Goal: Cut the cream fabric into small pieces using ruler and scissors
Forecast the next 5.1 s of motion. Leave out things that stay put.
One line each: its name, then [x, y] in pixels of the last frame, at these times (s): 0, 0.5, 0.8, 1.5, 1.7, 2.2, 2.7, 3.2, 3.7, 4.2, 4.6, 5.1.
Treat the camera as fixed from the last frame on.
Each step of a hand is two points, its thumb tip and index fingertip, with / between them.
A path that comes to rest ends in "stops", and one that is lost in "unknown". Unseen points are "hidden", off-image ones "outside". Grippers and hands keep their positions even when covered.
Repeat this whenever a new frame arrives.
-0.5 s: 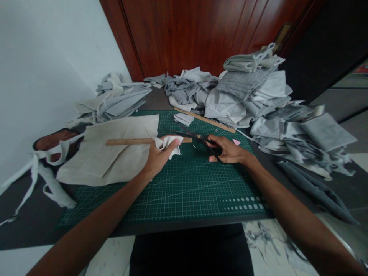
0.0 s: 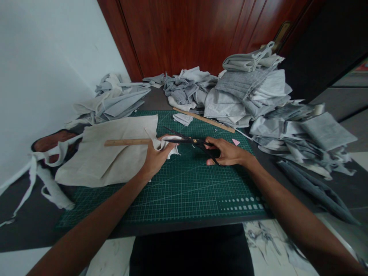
left hand: [176, 141]/[178, 139] [177, 141]/[177, 141] [177, 141]/[175, 141] [175, 142]/[172, 139] [174, 141]/[172, 139] [171, 139]/[171, 137] [169, 137]/[171, 136] [169, 138]/[169, 137] [169, 139]/[169, 138] [171, 141]/[171, 142] [176, 145]/[174, 143] [175, 146]/[174, 144]
right hand: [204, 165]/[207, 151] [204, 164]/[208, 151] [204, 165]/[209, 152] [205, 163]/[212, 152] [205, 164]/[213, 153] [206, 161]/[215, 152] [206, 160]/[213, 151] [207, 158]/[215, 151] [209, 156]/[213, 150] [208, 158]/[213, 151] stops

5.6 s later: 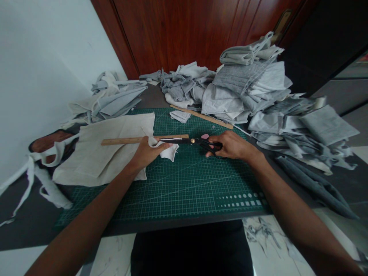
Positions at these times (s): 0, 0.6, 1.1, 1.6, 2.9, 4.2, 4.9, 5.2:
black tailor's scissors: [193, 141] [193, 141] [195, 135] hidden [210, 115] [195, 125] [194, 129] [193, 129]
small rectangular cream fabric piece: [167, 150] [167, 150] [167, 149] [168, 149] [189, 151] [188, 156] stops
narrow cream fabric strip: hidden hidden hidden hidden [148, 137] [152, 138] [161, 143] [162, 142]
left hand: [172, 144]/[170, 143] [172, 144]/[170, 141] [172, 143]/[172, 142] [171, 140]/[172, 134] [175, 145]/[176, 144] [176, 153]/[184, 148] [155, 139]/[153, 136] [157, 137]/[154, 136]

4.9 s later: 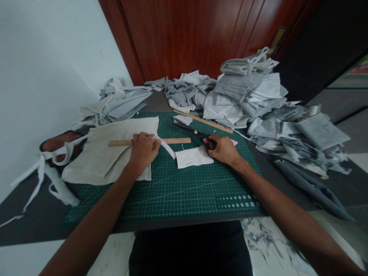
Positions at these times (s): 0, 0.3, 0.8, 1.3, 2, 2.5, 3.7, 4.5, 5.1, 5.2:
black tailor's scissors: [195, 133] [195, 132] [196, 131] [189, 141] [187, 144] [187, 145] [187, 142] [199, 127] [203, 122] [201, 122]
narrow cream fabric strip: [164, 145] [165, 145] [158, 143] [164, 155] [166, 156] [166, 156] [167, 154] [177, 166] [185, 169] [187, 171]
left hand: [159, 142]/[156, 138] [160, 140]/[158, 138] [166, 134]/[164, 135] [174, 139]/[169, 143] [177, 142]/[170, 147] [177, 143]/[170, 146] [175, 140]/[171, 146] [190, 154]/[190, 144] [194, 159]/[189, 170] [195, 162]/[190, 173]
right hand: [206, 145]/[210, 147] [206, 146]/[210, 148] [205, 150]/[209, 145] [199, 160]/[201, 151] [196, 164]/[202, 155] [195, 166]/[203, 158] [194, 161]/[207, 157] [193, 154]/[198, 150] [194, 154]/[201, 148] [194, 156]/[201, 150]

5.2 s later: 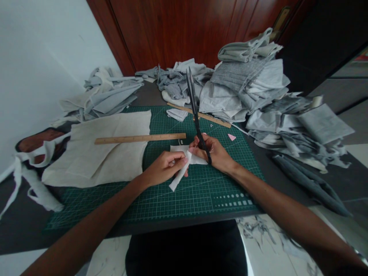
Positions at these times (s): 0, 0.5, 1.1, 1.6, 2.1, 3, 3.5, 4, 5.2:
black tailor's scissors: [196, 117] [193, 119] [185, 136] [177, 147] [175, 149] [171, 148] [171, 148] [180, 142] [170, 153]
narrow cream fabric strip: [181, 171] [180, 186] [163, 144] [165, 151] [166, 153] [164, 153] [162, 153] [151, 150] [164, 161]
left hand: [189, 161]/[185, 172] [192, 173]/[179, 182] [158, 138]/[160, 155] [157, 143]/[159, 158] [157, 144]/[160, 161] [152, 144]/[158, 160] [149, 143]/[152, 161] [144, 140]/[151, 160] [155, 149]/[160, 165]
right hand: [188, 155]/[196, 147] [186, 160]/[194, 151] [186, 165]/[195, 155] [184, 177]/[191, 161] [184, 178]/[190, 163] [183, 182]/[193, 167] [180, 178]/[198, 167] [184, 176]/[197, 164] [177, 189]/[189, 172]

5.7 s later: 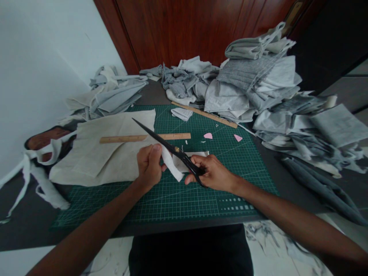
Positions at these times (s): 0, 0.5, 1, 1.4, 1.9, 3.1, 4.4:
left hand: [157, 145]/[164, 166] [156, 141]/[162, 160] [157, 144]/[159, 165] [156, 141]/[156, 164] [154, 140]/[159, 158] [154, 139]/[157, 159] [153, 137]/[159, 156]
right hand: [181, 185]/[198, 175] [186, 184]/[195, 167] [184, 191]/[192, 169] [183, 193]/[195, 171] [185, 189]/[198, 176] [183, 191]/[194, 173] [183, 184]/[196, 175]

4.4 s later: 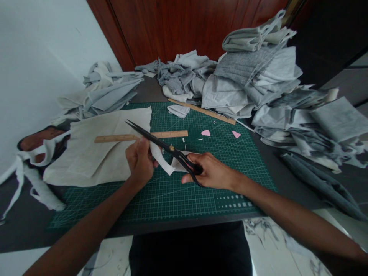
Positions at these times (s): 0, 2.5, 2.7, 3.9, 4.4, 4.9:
left hand: [146, 135]/[154, 156] [133, 129]/[142, 147] [142, 133]/[148, 147] [142, 134]/[147, 145] [144, 133]/[148, 143] [146, 135]/[147, 146]

